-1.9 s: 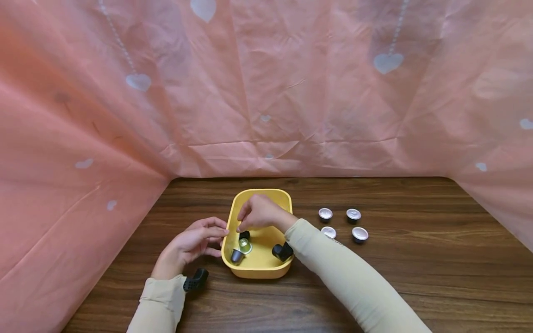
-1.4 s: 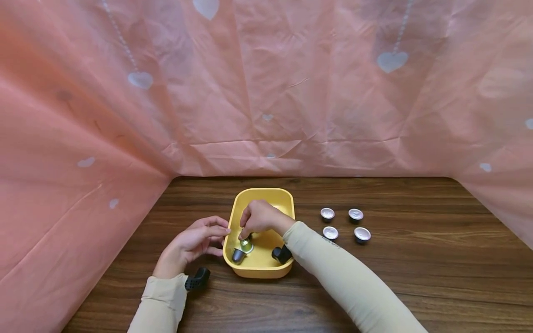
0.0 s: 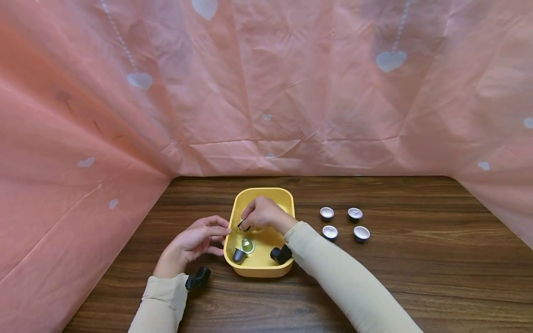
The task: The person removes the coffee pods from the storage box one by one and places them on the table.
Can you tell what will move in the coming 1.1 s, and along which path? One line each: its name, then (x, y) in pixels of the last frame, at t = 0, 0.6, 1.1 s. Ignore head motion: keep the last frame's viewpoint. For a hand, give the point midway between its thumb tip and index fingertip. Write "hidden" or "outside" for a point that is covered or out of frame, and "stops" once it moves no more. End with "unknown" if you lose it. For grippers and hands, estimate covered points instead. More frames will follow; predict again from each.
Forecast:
black coffee pod: (242, 226) (260, 201) (289, 193)
right hand: (247, 225) (262, 201) (292, 194)

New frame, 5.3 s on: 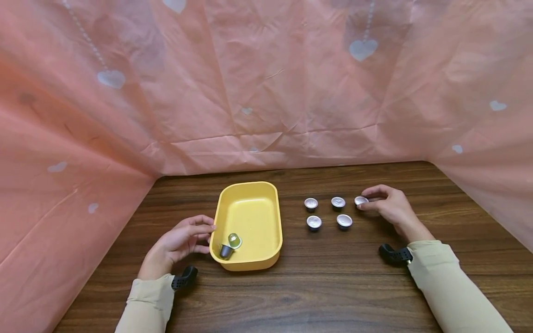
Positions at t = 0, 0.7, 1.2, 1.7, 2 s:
right hand: (364, 199) (383, 167) (370, 171) (341, 170) (315, 173)

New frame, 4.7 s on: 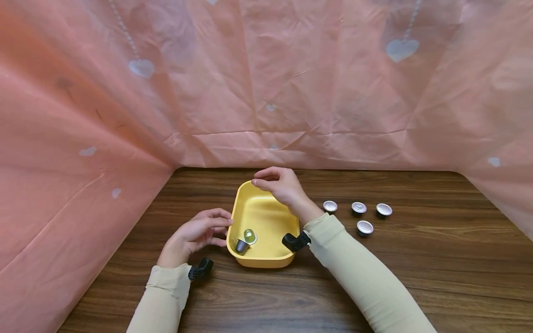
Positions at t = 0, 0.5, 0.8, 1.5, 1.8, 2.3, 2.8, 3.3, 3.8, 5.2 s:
green coffee pod: (250, 237) (250, 237) (250, 237) (251, 238) (250, 237) (247, 235) (248, 230) (247, 230) (247, 231) (249, 198)
right hand: (258, 179) (246, 209) (247, 231) (251, 236) (251, 236) (250, 232) (251, 225) (255, 224) (254, 233) (253, 202)

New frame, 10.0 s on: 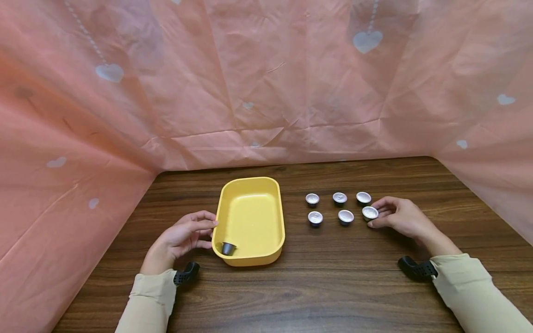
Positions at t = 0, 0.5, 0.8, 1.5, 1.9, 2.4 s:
right hand: (373, 217) (374, 219) (377, 214) (377, 197) (353, 195) (310, 193)

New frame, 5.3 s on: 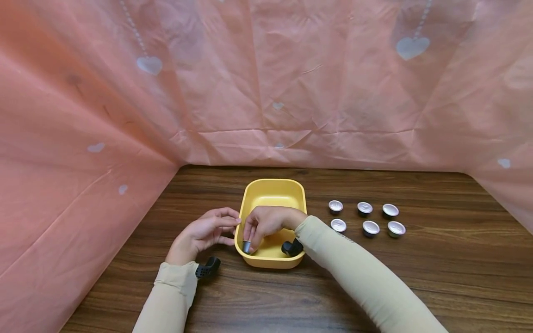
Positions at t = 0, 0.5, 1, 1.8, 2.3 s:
dark gray coffee pod: (247, 247) (248, 248) (250, 231) (269, 219) (287, 215)
right hand: (253, 247) (253, 247) (256, 231) (277, 220) (294, 215)

